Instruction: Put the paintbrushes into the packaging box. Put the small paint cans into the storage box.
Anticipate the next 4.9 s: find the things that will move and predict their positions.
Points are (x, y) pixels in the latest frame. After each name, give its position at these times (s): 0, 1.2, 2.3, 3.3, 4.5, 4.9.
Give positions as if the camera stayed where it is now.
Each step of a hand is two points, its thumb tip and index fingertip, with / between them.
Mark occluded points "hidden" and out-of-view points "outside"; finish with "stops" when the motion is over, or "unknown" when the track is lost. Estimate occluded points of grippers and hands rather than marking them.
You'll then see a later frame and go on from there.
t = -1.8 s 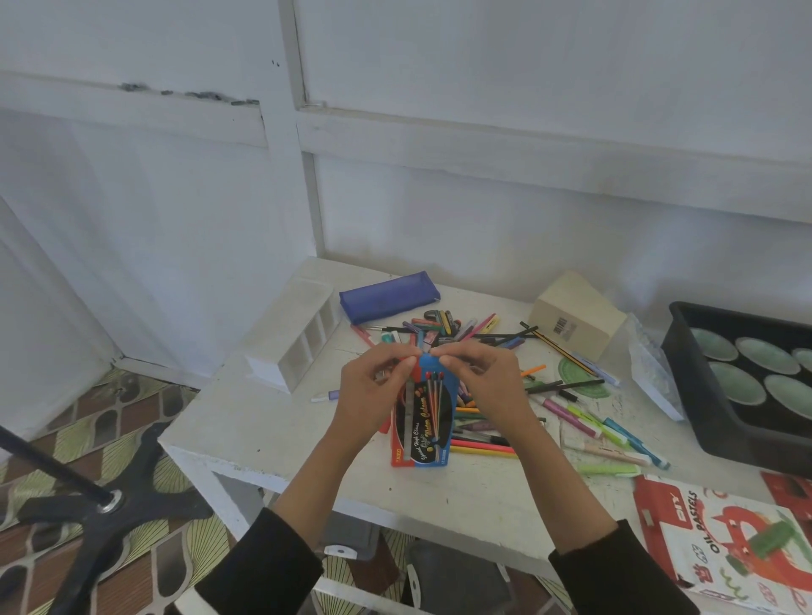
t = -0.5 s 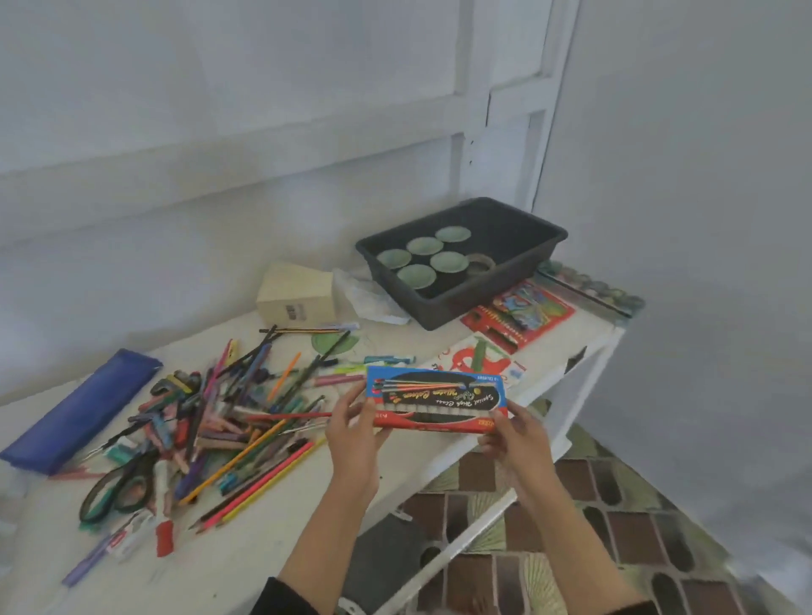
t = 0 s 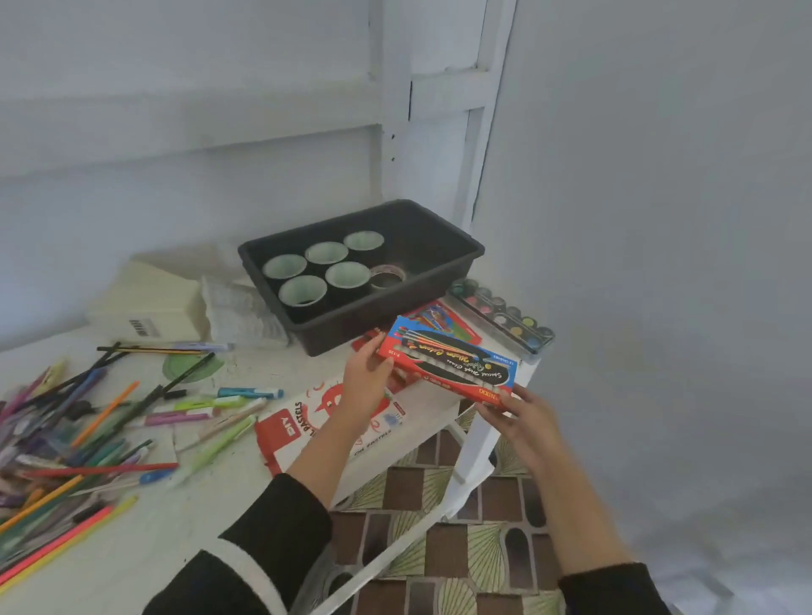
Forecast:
blue and red paintbrush box: (447, 361) (464, 335) hidden hidden hidden hidden
left hand: (390, 355)/(387, 333) (359, 380)/(369, 369) outside outside outside outside
right hand: (494, 393)/(499, 385) (449, 367)/(445, 374) outside outside outside outside

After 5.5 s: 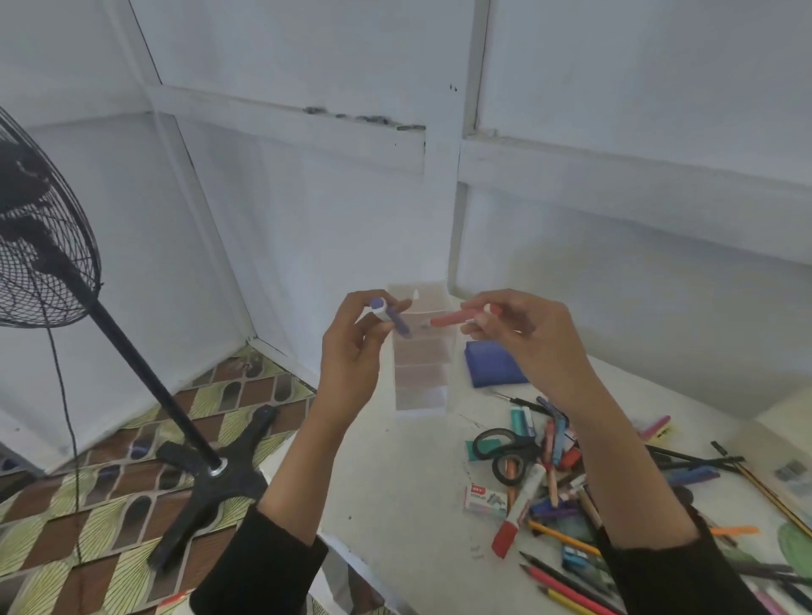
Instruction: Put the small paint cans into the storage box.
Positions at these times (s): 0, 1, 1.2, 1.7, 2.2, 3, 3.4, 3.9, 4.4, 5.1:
indigo marker: (392, 317) (397, 341) (398, 338) stops
coral red marker: (455, 317) (413, 341) (413, 339) stops
teal green marker: (519, 421) (519, 421) (519, 421) (519, 421) (519, 421) (519, 421) (519, 421) (510, 415) (509, 389) (440, 296)
purple marker: hidden hidden hidden hidden hidden hidden hidden (527, 421) (526, 410) (484, 325)
left hand: (379, 322)/(389, 311) (405, 346)/(410, 328) (406, 338)/(416, 327) (397, 334)/(418, 319) (392, 333)/(403, 331) (397, 346)/(412, 326) (512, 413)/(507, 402) (513, 417)/(499, 402) (499, 382)/(513, 375) (432, 289)/(447, 265)
right hand: (476, 316)/(467, 309) (405, 342)/(414, 343) (409, 331)/(417, 340) (412, 323)/(415, 324) (412, 325)/(409, 325) (481, 357)/(453, 335) (539, 416)/(528, 409) (519, 421)/(524, 403) (518, 399)/(529, 393) (489, 314)/(505, 304)

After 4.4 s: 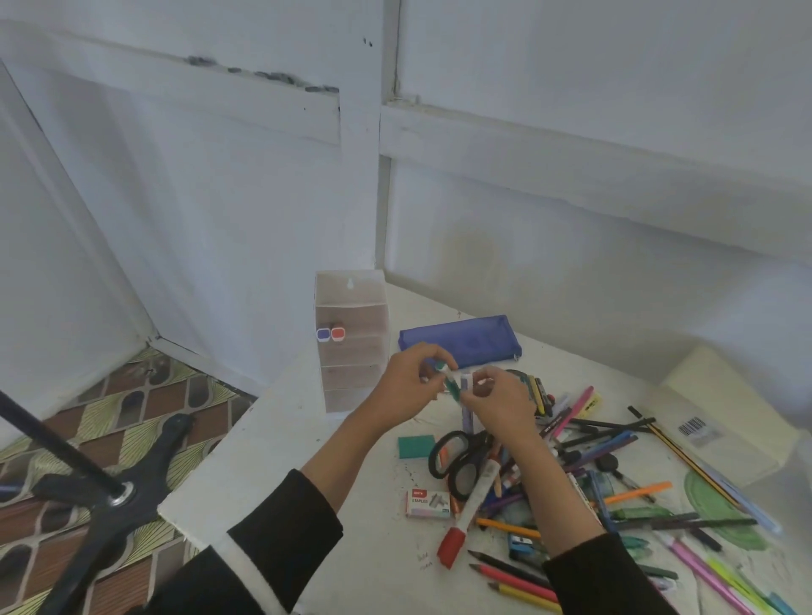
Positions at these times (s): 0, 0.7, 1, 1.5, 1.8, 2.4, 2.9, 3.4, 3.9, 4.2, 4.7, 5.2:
teal green marker: (448, 382) (366, 293) (345, 320) (349, 335) stops
purple marker: (466, 399) (420, 322) (391, 314) (364, 335) stops
orange marker: hidden hidden hidden hidden hidden (443, 466) (444, 454) (436, 451) (425, 445) (426, 435) (438, 412) (439, 392)
yellow marker: (589, 406) (589, 406) (589, 406) (589, 406) (589, 406) (589, 406) (589, 406) (589, 406) (589, 406) (591, 405) (594, 405) (577, 354)
left hand: (438, 376)/(452, 367) (357, 284)/(373, 255) (344, 324)/(353, 298) (356, 343)/(358, 329) (359, 332)/(369, 317) (389, 384)/(397, 387) (440, 439)/(455, 435) (435, 454)/(440, 447) (423, 422)/(426, 433) (434, 406)/(436, 412) (445, 394)/(447, 396) (432, 380)/(440, 368)
right hand: (457, 390)/(468, 382) (424, 308)/(442, 296) (390, 312)/(392, 312) (355, 335)/(352, 317) (366, 323)/(349, 308) (491, 384)/(472, 372) (576, 441)/(554, 437) (588, 454)/(571, 449) (604, 434)/(584, 428) (597, 401)/(603, 405) (586, 384)/(601, 391) (577, 334)/(564, 334)

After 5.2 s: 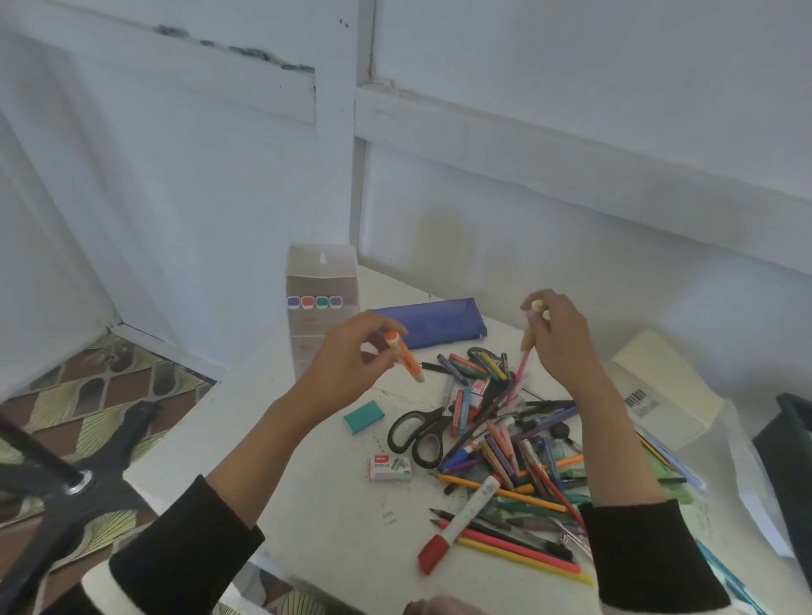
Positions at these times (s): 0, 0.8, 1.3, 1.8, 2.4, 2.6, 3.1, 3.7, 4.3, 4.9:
orange marker: (405, 355) hidden hidden hidden (294, 329) stops
yellow marker: (533, 326) (352, 295) (349, 302) stops
neon lime marker: (681, 540) (681, 540) (681, 540) (681, 540) (681, 540) (681, 540) (681, 540) (702, 557) (718, 559) (661, 420)
sky blue marker: (730, 577) (730, 577) (730, 577) (730, 577) (730, 577) (730, 577) (730, 577) (741, 568) (781, 578) (790, 475)
left hand: (399, 346)/(406, 333) (273, 353)/(286, 332) (290, 338)/(300, 320) (284, 331)/(299, 321) (378, 396)/(390, 395) (454, 446)/(462, 451) (580, 513)/(585, 529) (684, 550)/(681, 522) (686, 564)/(727, 554) (640, 422)/(665, 431)
right hand: (533, 307)/(522, 307) (338, 291)/(334, 291) (333, 300)/(332, 288) (335, 294)/(339, 296) (486, 343)/(467, 327) (612, 436)/(590, 420) (734, 591)/(710, 569) (755, 593)/(753, 571) (769, 582)/(781, 576) (786, 465)/(765, 453)

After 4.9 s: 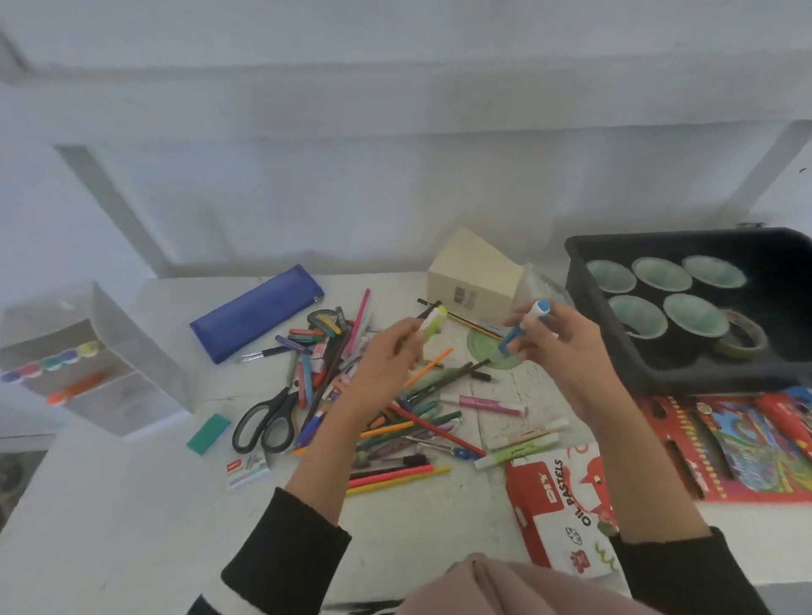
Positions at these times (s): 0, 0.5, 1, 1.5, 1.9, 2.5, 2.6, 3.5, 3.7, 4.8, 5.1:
neon lime marker: (431, 322) (117, 393) (13, 412) (62, 405) (78, 394) stops
sky blue marker: (524, 325) (222, 361) (61, 399) (71, 395) (82, 389) (91, 385) stops
magenta marker: (490, 406) (490, 406) (490, 406) (490, 406) (490, 406) (490, 406) (490, 406) (490, 406) (478, 396) (396, 333) (205, 374)
pale peach marker: (530, 434) (530, 434) (530, 434) (530, 434) (530, 434) (530, 434) (530, 434) (530, 434) (542, 429) (502, 332) (306, 351)
left hand: (422, 330)/(440, 329) (141, 397)/(122, 382) (17, 419)/(6, 400) (83, 409)/(64, 393) (80, 389)/(81, 376) (86, 394)/(58, 361) (85, 396)/(62, 361) (458, 415)/(480, 415) (507, 414)/(520, 404) (416, 338)/(400, 331) (222, 370)/(209, 369)
right hand: (525, 316)/(512, 313) (224, 364)/(216, 357) (69, 409)/(58, 387) (68, 398)/(63, 382) (84, 385)/(99, 367) (118, 417)/(97, 373) (122, 416)/(97, 371) (574, 416)/(556, 407) (580, 431)/(569, 408) (496, 332)/(491, 323) (322, 346)/(310, 339)

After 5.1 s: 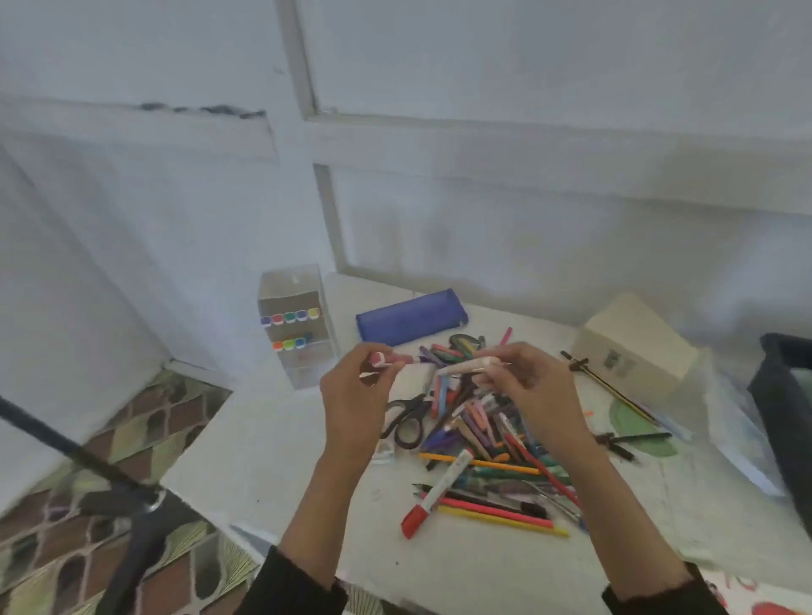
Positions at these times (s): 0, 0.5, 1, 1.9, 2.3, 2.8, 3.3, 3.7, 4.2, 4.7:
magenta marker: (388, 360) (291, 353) (296, 348) (304, 340) stops
pale peach marker: (467, 366) (323, 352) (320, 347) (315, 338) stops
light green marker: (660, 547) (660, 547) (660, 547) (660, 547) (660, 547) (658, 548) (659, 512) (731, 470) (792, 479) (762, 459)
pale lavender marker: (653, 413) (653, 413) (653, 413) (653, 413) (653, 413) (653, 413) (653, 413) (653, 413) (664, 436) (652, 397)
left hand: (402, 361)/(396, 357) (302, 355)/(303, 345) (303, 331)/(305, 326) (345, 378)/(351, 372) (509, 454)/(516, 459) (566, 508)/(579, 501) (563, 494)/(582, 485) (606, 416)/(629, 405) (666, 435)/(668, 427) (656, 404)/(653, 393)
right hand: (487, 367)/(481, 358) (323, 353)/(316, 345) (340, 359)/(323, 336) (483, 386)/(459, 371) (687, 509)/(659, 492) (698, 560)/(697, 541) (687, 496)/(687, 485) (737, 444)/(731, 428) (788, 457)/(787, 440) (767, 442)/(763, 423)

